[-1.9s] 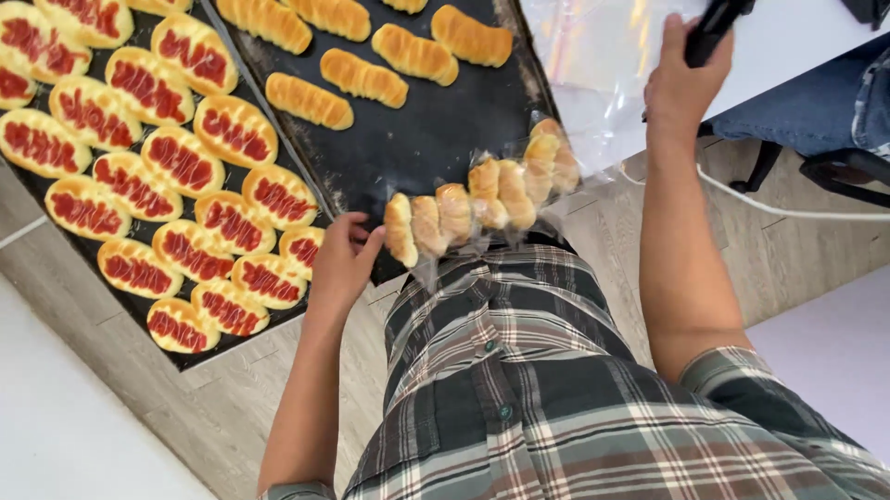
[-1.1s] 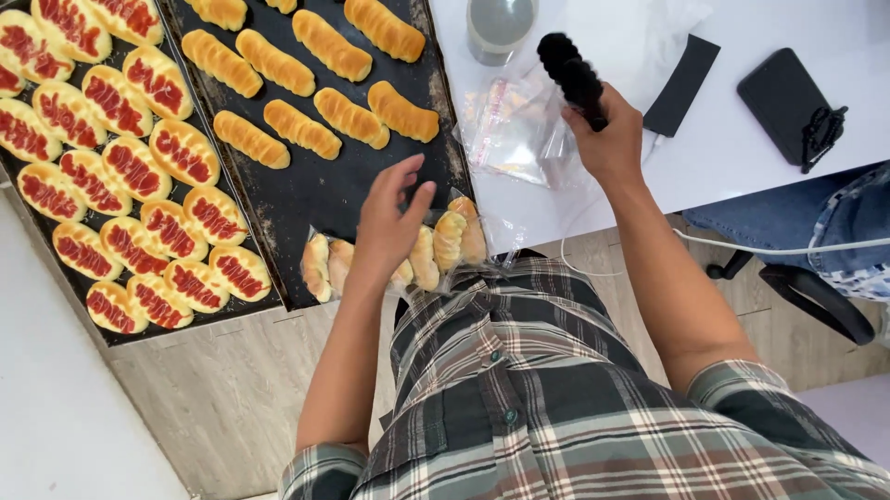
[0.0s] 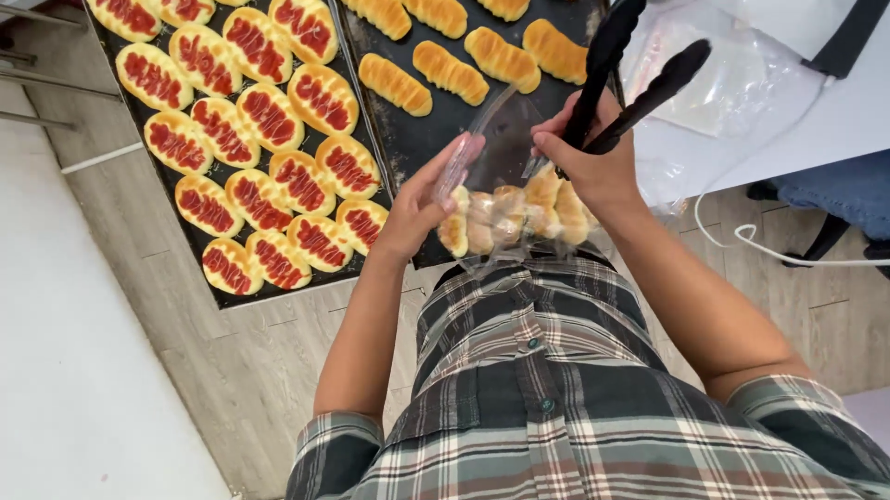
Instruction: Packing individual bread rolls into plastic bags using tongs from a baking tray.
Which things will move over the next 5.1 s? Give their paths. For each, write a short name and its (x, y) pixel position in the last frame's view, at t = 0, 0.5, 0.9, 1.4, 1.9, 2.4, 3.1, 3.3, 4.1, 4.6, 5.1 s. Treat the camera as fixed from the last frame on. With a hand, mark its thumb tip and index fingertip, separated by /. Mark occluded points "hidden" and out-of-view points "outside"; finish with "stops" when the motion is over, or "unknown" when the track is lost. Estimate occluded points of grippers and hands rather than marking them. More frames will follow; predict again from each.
black tongs: (622, 86) (565, 120) (516, 193) (527, 192) (556, 153) (531, 189) (547, 152) (617, 69) (577, 57) (593, 30) (603, 81)
clear plastic bag: (494, 146) (439, 146) (424, 151) (466, 171) (500, 150) (491, 181) (432, 156) (388, 159) (425, 177) (394, 175) (370, 186)
golden ridged bread roll: (502, 60) (502, 60) (502, 60) (502, 60) (502, 60) (502, 60) (502, 60) (502, 60) (502, 60) (503, 11) (509, 4)
golden ridged bread roll: (556, 51) (556, 51) (556, 51) (556, 51) (556, 51) (556, 51) (556, 51) (556, 51) (539, 46) outside (599, 12)
left hand: (456, 199)/(466, 136) (410, 166)/(420, 155) (424, 189)/(429, 173) (502, 198)/(519, 182) (431, 117)/(435, 95) (471, 188)/(450, 109) (404, 180)/(412, 129) (351, 184)/(369, 145) (385, 198)/(405, 164) (348, 196)/(375, 161) (317, 210)/(356, 172)
right hand: (534, 132)/(562, 122) (515, 168)/(529, 140) (520, 208)/(535, 181) (516, 202)/(532, 187) (555, 177)/(559, 143) (538, 200)/(526, 167) (568, 172)/(565, 154) (632, 87)/(649, 102) (592, 69)/(601, 64) (610, 63)/(613, 51) (620, 67)/(580, 80)

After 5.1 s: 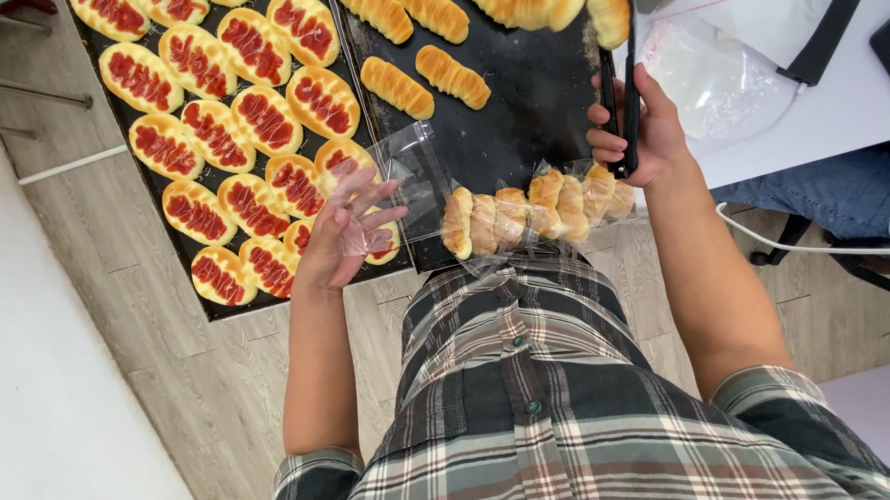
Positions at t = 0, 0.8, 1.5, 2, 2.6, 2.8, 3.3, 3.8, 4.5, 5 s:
black tongs: (619, 83) (631, 78) (571, 145) (528, 169) (548, 123) (549, 128) (490, 154) (500, 227) (534, 216) (546, 215)
clear plastic bag: (392, 187) (416, 194) (411, 193) (385, 201) (382, 197) (383, 202) (387, 204) (402, 202) (429, 165) (442, 169)
golden ridged bread roll: (521, 11) (552, 36) (498, 156) (489, 167) (491, 129) (486, 134) (457, 150) (451, 248) (471, 227) (480, 227)
golden ridged bread roll: (608, 19) (583, 26) (568, 97) stops
left hand: (343, 211)/(373, 174) (376, 224)/(397, 184) (365, 223)/(388, 185) (334, 229)/(356, 193) (332, 228)/(360, 189) (334, 233)/(360, 193) (341, 237)/(371, 197) (371, 205)/(398, 181) (416, 151)/(437, 138) (408, 113)/(439, 133)
right hand: (636, 70)/(597, 83) (641, 70)/(605, 88) (579, 153)/(599, 135) (534, 193)/(537, 147) (550, 144)/(574, 103) (557, 132)/(578, 119) (501, 157)/(505, 152) (522, 232)/(496, 218) (558, 225)/(526, 202) (570, 225)/(538, 204)

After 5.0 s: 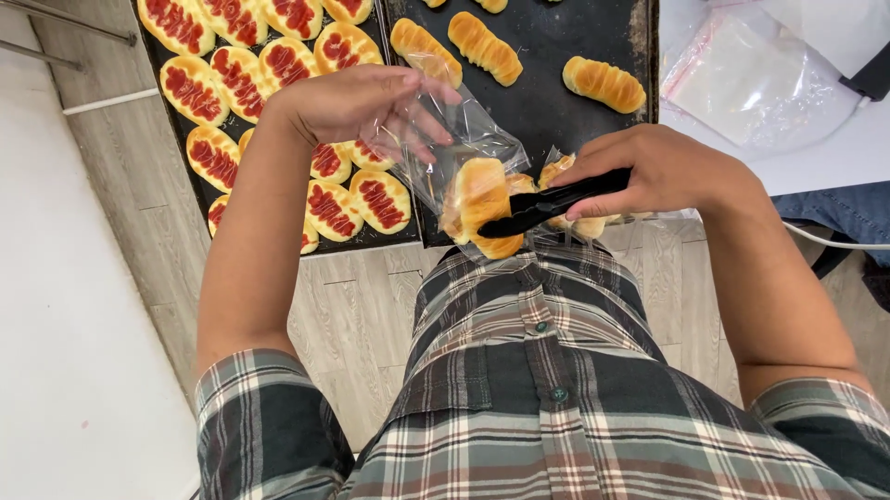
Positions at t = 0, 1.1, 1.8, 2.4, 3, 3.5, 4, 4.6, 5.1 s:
black tongs: (553, 203) (533, 215) (542, 184) (529, 179) (520, 162) (530, 141) (539, 123) (533, 157) (529, 161)
clear plastic bag: (452, 142) (445, 148) (455, 112) (460, 138) (477, 98) (484, 71) (510, 80) (482, 109) (482, 101)
golden ridged bread roll: (487, 207) (469, 214) (477, 165) (466, 165) (457, 138) (485, 93) (490, 74) (479, 114) (473, 101)
left hand: (422, 78)/(455, 104) (460, 69)/(487, 97) (426, 32)/(464, 58) (474, 109)/(477, 74) (482, 86)/(473, 34) (477, 136)/(489, 119) (524, 139)/(535, 123) (473, 92)/(465, 71) (464, 104)/(453, 70)
right hand: (576, 216)/(548, 191) (551, 229)/(525, 203) (555, 200)/(540, 168) (543, 196)/(527, 164) (526, 181)/(516, 152) (535, 156)/(538, 132) (544, 143)/(550, 121) (536, 176)/(544, 138) (543, 181)/(537, 155)

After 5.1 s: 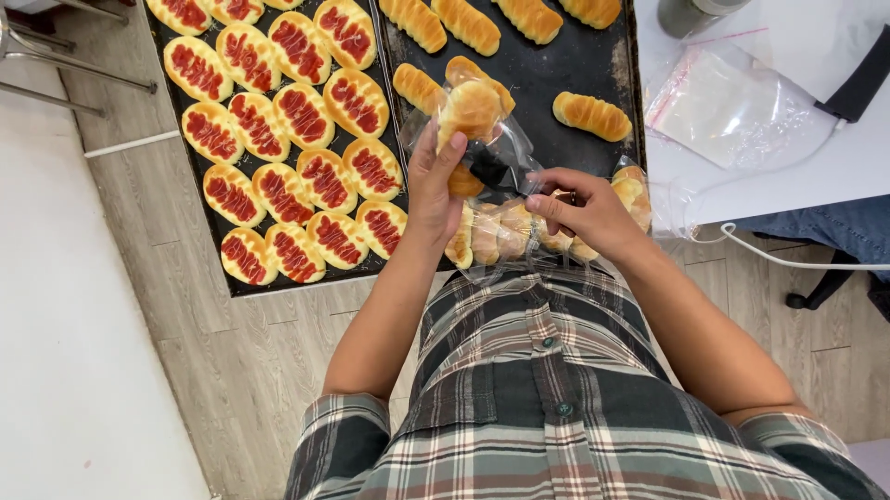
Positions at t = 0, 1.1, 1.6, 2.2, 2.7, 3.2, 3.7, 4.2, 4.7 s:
black tongs: (521, 185) (509, 192) (509, 213) (532, 195) (662, 161) (804, 98) (751, 87) (728, 89) (687, 136)
clear plastic bag: (476, 132) (457, 117) (428, 154) (439, 180) (448, 202) (436, 202) (403, 216) (443, 185) (500, 188)
golden ridged bread roll: (467, 132) (434, 103) (422, 144) (435, 175) (445, 201) (436, 201) (404, 216) (444, 183) (501, 188)
left hand: (459, 135)/(448, 105) (459, 122)/(436, 91) (423, 161)/(418, 150) (407, 260)/(443, 225) (462, 248)/(489, 232) (473, 184)/(473, 161) (428, 223)/(387, 194) (460, 208)/(472, 193) (543, 204)/(533, 176)
right hand: (535, 203)/(529, 179) (530, 210)/(524, 195) (541, 227)/(525, 220) (555, 205)/(545, 230) (675, 185)/(651, 164) (817, 104)/(768, 118) (749, 118)/(767, 94) (730, 119)/(746, 100) (701, 160)/(704, 114)

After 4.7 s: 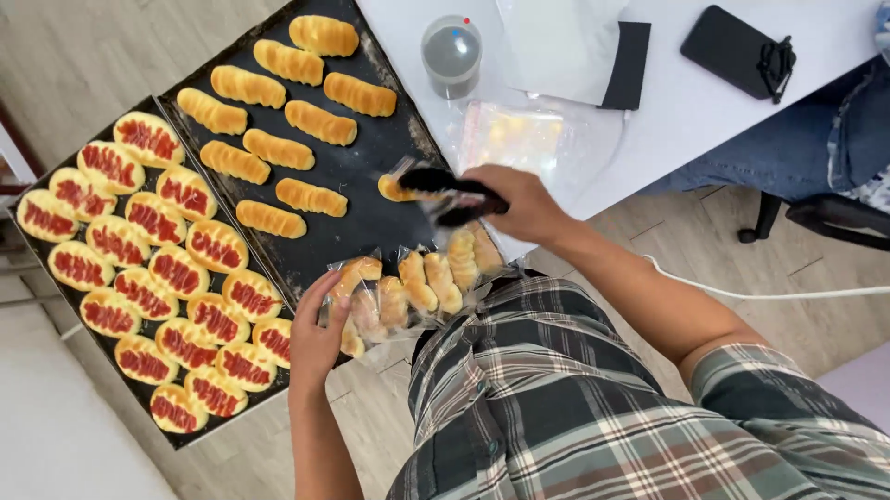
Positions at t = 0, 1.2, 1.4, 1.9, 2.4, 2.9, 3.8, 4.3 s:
black tongs: (456, 194) (419, 234) (516, 169) (579, 111) (429, 271) (347, 302) (346, 301) (379, 306)
clear plastic bag: (431, 194) (301, 287) (318, 279) (388, 287) (394, 313) (329, 337) (278, 340) (310, 342)
clear plastic bag: hidden (357, 336) (444, 203) (522, 144) (531, 156) hidden hidden hidden
left hand: (351, 300)/(342, 276) (303, 307)/(310, 297) (320, 293)/(326, 281) (394, 281)/(398, 272) (422, 310)/(426, 297) (275, 337)/(275, 323) (242, 331)/(251, 319) (287, 313)/(289, 304)
right hand: (480, 207)/(458, 174) (395, 288)/(400, 254) (479, 200)/(485, 180) (538, 138)/(559, 130) (446, 299)/(443, 282) (369, 313)/(357, 286) (352, 323)/(350, 288) (384, 313)/(378, 292)

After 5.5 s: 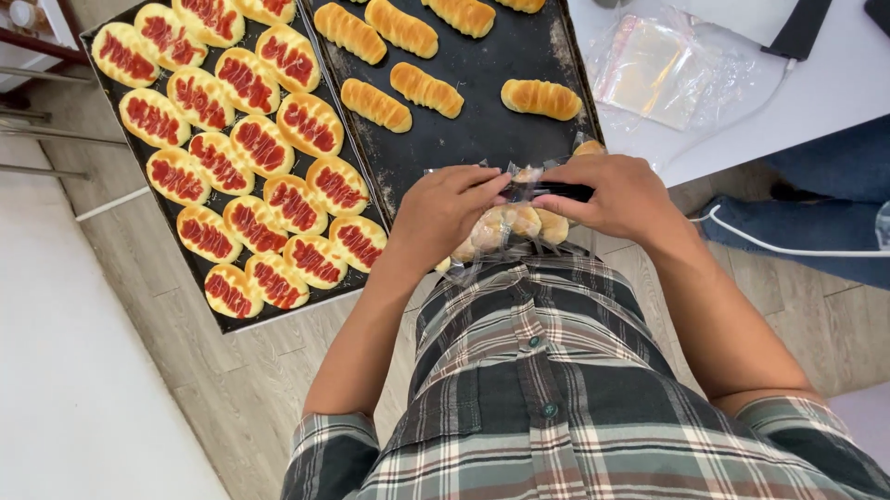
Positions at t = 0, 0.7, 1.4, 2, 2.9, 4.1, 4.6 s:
black tongs: (549, 192) (478, 199) (443, 219) (517, 177) (537, 115) (534, 87) (536, 86)
golden ridged bread roll: (541, 99) (541, 99) (541, 99) (541, 99) (517, 75) (483, 48) (482, 62)
clear plastic bag: (503, 206) (464, 206) (430, 204) (363, 177) (334, 174) (323, 219) (414, 201)
left hand: (498, 198)/(507, 180) (425, 211)/(419, 156) (407, 222)/(406, 177) (321, 194)/(333, 160) (283, 184)/(313, 162) (279, 249)/(300, 215) (382, 221)/(388, 193)
right hand: (535, 200)/(535, 182) (500, 220)/(495, 189) (455, 230)/(447, 208) (523, 188)/(522, 191) (533, 108)/(529, 131) (527, 68)/(531, 88) (533, 78)/(532, 102)

